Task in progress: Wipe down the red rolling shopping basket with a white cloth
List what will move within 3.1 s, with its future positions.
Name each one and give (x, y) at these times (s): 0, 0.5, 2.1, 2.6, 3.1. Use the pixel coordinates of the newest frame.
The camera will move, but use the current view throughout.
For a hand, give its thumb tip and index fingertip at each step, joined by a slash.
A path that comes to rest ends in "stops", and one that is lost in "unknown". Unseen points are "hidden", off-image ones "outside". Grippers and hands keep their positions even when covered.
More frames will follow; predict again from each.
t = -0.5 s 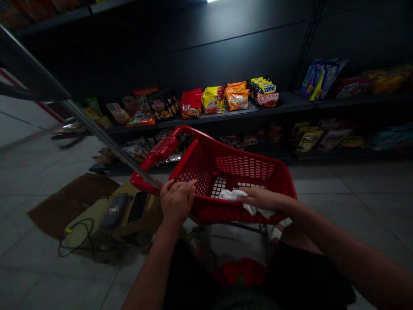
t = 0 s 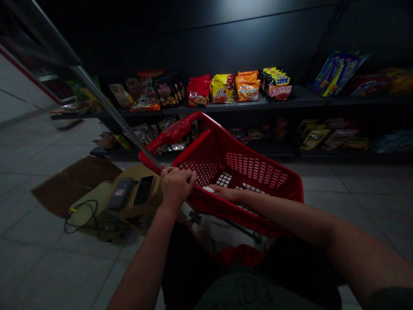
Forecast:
white cloth: (209, 189) (213, 205) (204, 205) (204, 204) (213, 210)
left hand: (193, 174)/(190, 181) (212, 178)/(209, 179) (213, 177)/(204, 184) (210, 177)/(201, 187) (209, 175)/(202, 186)
right hand: (208, 197)/(206, 194) (211, 204)/(205, 201) (203, 204)/(199, 205) (207, 208)/(203, 208) (216, 211)/(208, 209)

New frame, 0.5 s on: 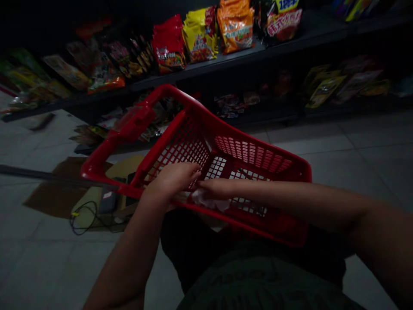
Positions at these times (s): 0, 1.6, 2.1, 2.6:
red rolling shopping basket: (213, 168) (209, 161) stops
white cloth: (208, 199) (200, 197) (200, 194) (210, 199)
left hand: (200, 172)/(198, 172) (201, 171)/(193, 179) (197, 173)/(189, 184) (195, 171)/(189, 184)
right hand: (206, 199)/(199, 195) (198, 196)/(194, 198) (204, 198)/(200, 199) (214, 201)/(205, 199)

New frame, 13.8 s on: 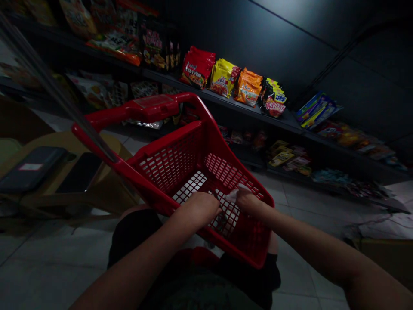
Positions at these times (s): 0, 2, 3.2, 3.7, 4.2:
white cloth: (236, 193) (208, 170) (203, 139) (203, 159) (206, 160)
left hand: (221, 209)/(213, 210) (220, 206)/(213, 209) (219, 204)/(214, 207) (219, 201)/(213, 205) (217, 201)/(212, 206)
right hand: (240, 202)/(237, 202) (213, 181)/(209, 177) (204, 148)/(198, 139) (203, 166)/(200, 163) (203, 166)/(197, 162)

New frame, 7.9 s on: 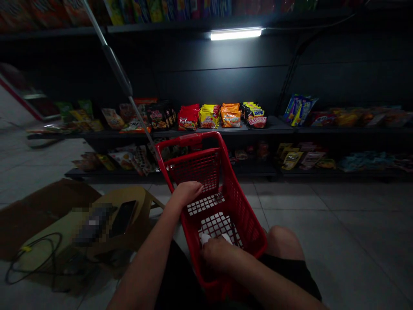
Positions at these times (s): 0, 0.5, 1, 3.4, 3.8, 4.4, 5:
red rolling shopping basket: (210, 207) (211, 212) (221, 208) (217, 217) (220, 217) (216, 190) (213, 184)
white cloth: (214, 239) (234, 215) (244, 224) hidden hidden (200, 111) (181, 112)
left hand: (203, 187)/(200, 192) (205, 197)/(203, 194) (215, 188)/(211, 186) (196, 207)/(201, 208) (172, 187)/(173, 179) (196, 163)/(194, 150) (200, 173)/(202, 158)
right hand: (209, 258)/(207, 258) (223, 228)/(220, 231) (228, 239)/(226, 240) unknown

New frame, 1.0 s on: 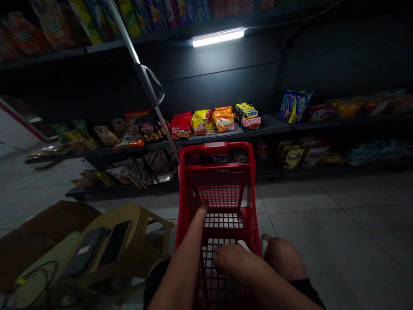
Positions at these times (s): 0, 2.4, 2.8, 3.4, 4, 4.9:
red rolling shopping basket: (219, 224) (209, 242) (210, 245) (207, 208) (206, 200) (206, 198)
white cloth: (241, 246) hidden hidden (179, 126) (161, 128) (191, 113)
left hand: (211, 202)/(207, 199) (183, 234)/(191, 232) (153, 214)/(157, 203) (184, 180)/(181, 165) (191, 189)/(192, 172) (188, 189)/(192, 174)

